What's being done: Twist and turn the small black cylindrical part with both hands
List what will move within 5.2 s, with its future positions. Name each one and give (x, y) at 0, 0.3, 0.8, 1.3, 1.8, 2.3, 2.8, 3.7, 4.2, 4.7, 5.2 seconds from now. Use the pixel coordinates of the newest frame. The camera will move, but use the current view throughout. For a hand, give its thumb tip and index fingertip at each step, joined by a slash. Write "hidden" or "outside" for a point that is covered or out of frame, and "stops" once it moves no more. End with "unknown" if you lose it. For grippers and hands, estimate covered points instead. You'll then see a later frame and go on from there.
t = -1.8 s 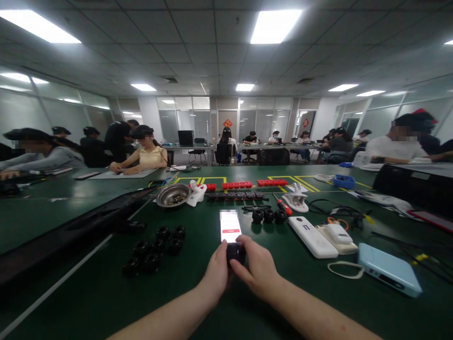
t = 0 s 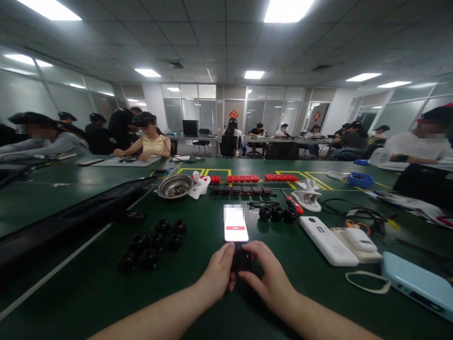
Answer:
left hand: (234, 242)/(242, 258) (242, 250)/(245, 256) (239, 242)/(241, 249) (240, 244)/(242, 247) (246, 253)/(244, 250) (245, 252)/(244, 252) (240, 244)/(240, 247) (242, 248)/(242, 246) (246, 252)/(246, 250) (244, 250)/(244, 248) (242, 247)/(244, 247)
right hand: (244, 268)/(241, 252) (246, 274)/(244, 243) (246, 269)/(241, 241) (245, 262)/(243, 248) (247, 254)/(250, 265) (246, 258)/(248, 263) (249, 253)/(251, 260) (244, 259)/(243, 269) (249, 253)/(243, 273) (248, 261)/(240, 273) (243, 264)/(238, 274)

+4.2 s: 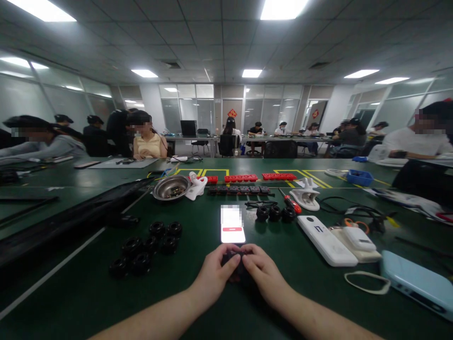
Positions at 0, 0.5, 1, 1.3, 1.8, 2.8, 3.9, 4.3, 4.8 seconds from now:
right hand: (244, 255)/(238, 275) (243, 263)/(234, 277) (238, 267)/(233, 277) (244, 254)/(236, 272) (239, 267)/(234, 275) (245, 258)/(234, 276) (239, 266)/(233, 279) (243, 258)/(233, 277) (236, 273)/(231, 277)

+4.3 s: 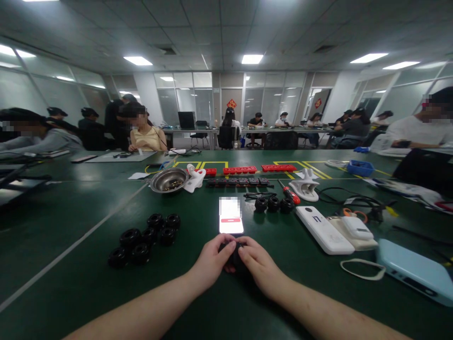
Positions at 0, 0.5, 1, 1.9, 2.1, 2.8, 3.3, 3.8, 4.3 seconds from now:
right hand: (240, 248)/(230, 266) (233, 263)/(228, 267) (235, 260)/(229, 271) (236, 255)/(230, 271) (239, 246)/(227, 263) (240, 248)/(230, 267) (237, 259)/(232, 270) (237, 255)/(230, 269) (239, 248)/(231, 269)

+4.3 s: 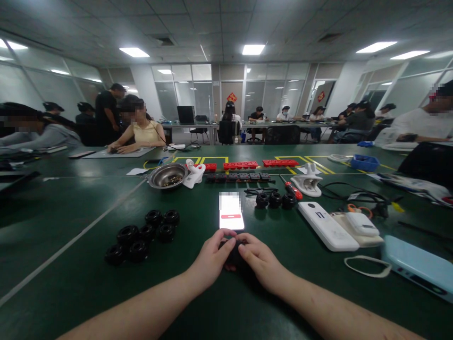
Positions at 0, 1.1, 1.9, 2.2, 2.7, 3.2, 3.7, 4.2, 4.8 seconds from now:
right hand: (239, 245)/(231, 267) (234, 267)/(229, 268) (242, 250)/(230, 264) (236, 250)/(230, 266) (240, 245)/(230, 265) (237, 261)/(230, 266) (235, 256)/(230, 267) (239, 247)/(231, 268) (240, 252)/(231, 269)

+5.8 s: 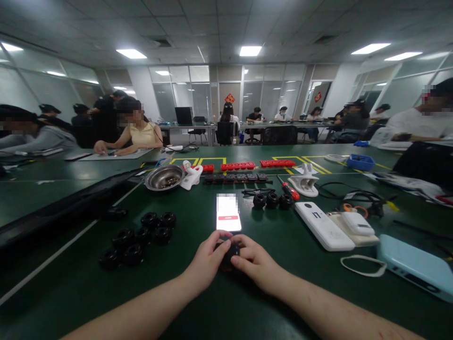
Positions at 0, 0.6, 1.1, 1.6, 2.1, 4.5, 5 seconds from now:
small black cylindrical part: (230, 254) (231, 254) (231, 256) (231, 254) (231, 253) (221, 262) (222, 262)
right hand: (230, 258)/(229, 273) (232, 257)/(225, 270) (232, 263)/(226, 271) (229, 268)/(238, 279) (230, 258)/(226, 270) (225, 275)/(230, 284) (225, 274)/(229, 283)

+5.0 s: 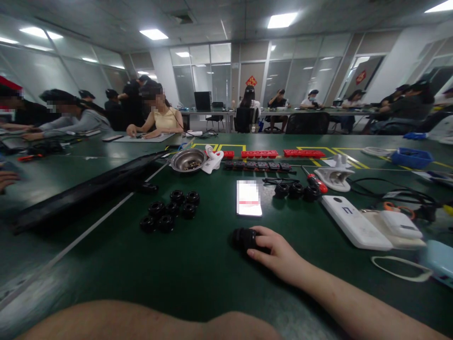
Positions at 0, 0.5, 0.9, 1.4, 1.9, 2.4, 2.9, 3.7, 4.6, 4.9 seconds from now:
small black cylindrical part: (244, 240) (249, 233) (258, 224) (255, 234) (253, 232) stops
right hand: (248, 250)/(250, 258) (249, 249)/(252, 257) (270, 217)/(267, 236) (270, 222)/(263, 246) (253, 246)/(246, 245) (252, 250)/(246, 242) (263, 229)/(250, 245) (253, 252)/(247, 247) (258, 241)/(246, 246) (256, 236)/(246, 249)

